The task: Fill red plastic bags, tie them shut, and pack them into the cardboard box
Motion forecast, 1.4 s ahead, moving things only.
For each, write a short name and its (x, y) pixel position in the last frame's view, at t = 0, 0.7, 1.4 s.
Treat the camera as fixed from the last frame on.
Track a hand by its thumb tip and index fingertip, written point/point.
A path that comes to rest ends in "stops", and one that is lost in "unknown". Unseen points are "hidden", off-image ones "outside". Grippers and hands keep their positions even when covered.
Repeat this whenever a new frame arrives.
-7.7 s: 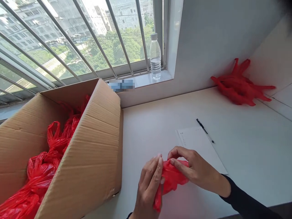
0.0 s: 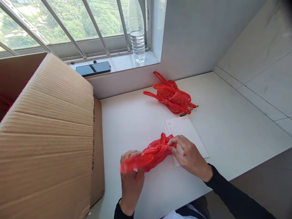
red plastic bag: (153, 155) (155, 156) (161, 155)
left hand: (145, 157)/(147, 156) (146, 161)/(148, 148) (136, 160)/(137, 156)
right hand: (170, 149)/(168, 149) (171, 150)/(170, 148) (181, 143)/(180, 144)

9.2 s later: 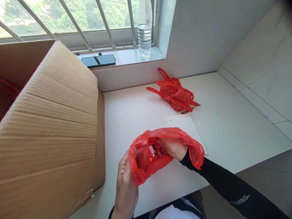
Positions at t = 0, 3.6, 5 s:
left hand: (140, 151)/(141, 143) (131, 148)/(136, 141) (141, 165)/(123, 139)
right hand: (159, 138)/(155, 144) (163, 144)/(158, 143) (204, 157)/(205, 134)

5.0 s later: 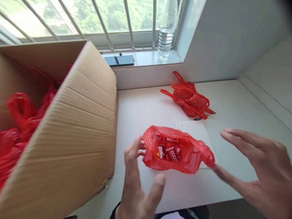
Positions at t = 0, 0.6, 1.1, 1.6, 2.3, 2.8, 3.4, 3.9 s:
red plastic bag: (173, 151) (207, 186) outside (179, 209) (172, 183) (177, 176) (168, 169) (164, 165)
left hand: (157, 164)/(141, 136) (201, 184)/(201, 171) outside/(208, 198) (180, 163)/(177, 189) (179, 173)/(171, 168) (160, 160)/(173, 148) (164, 181)/(167, 161) (165, 172)/(169, 156)

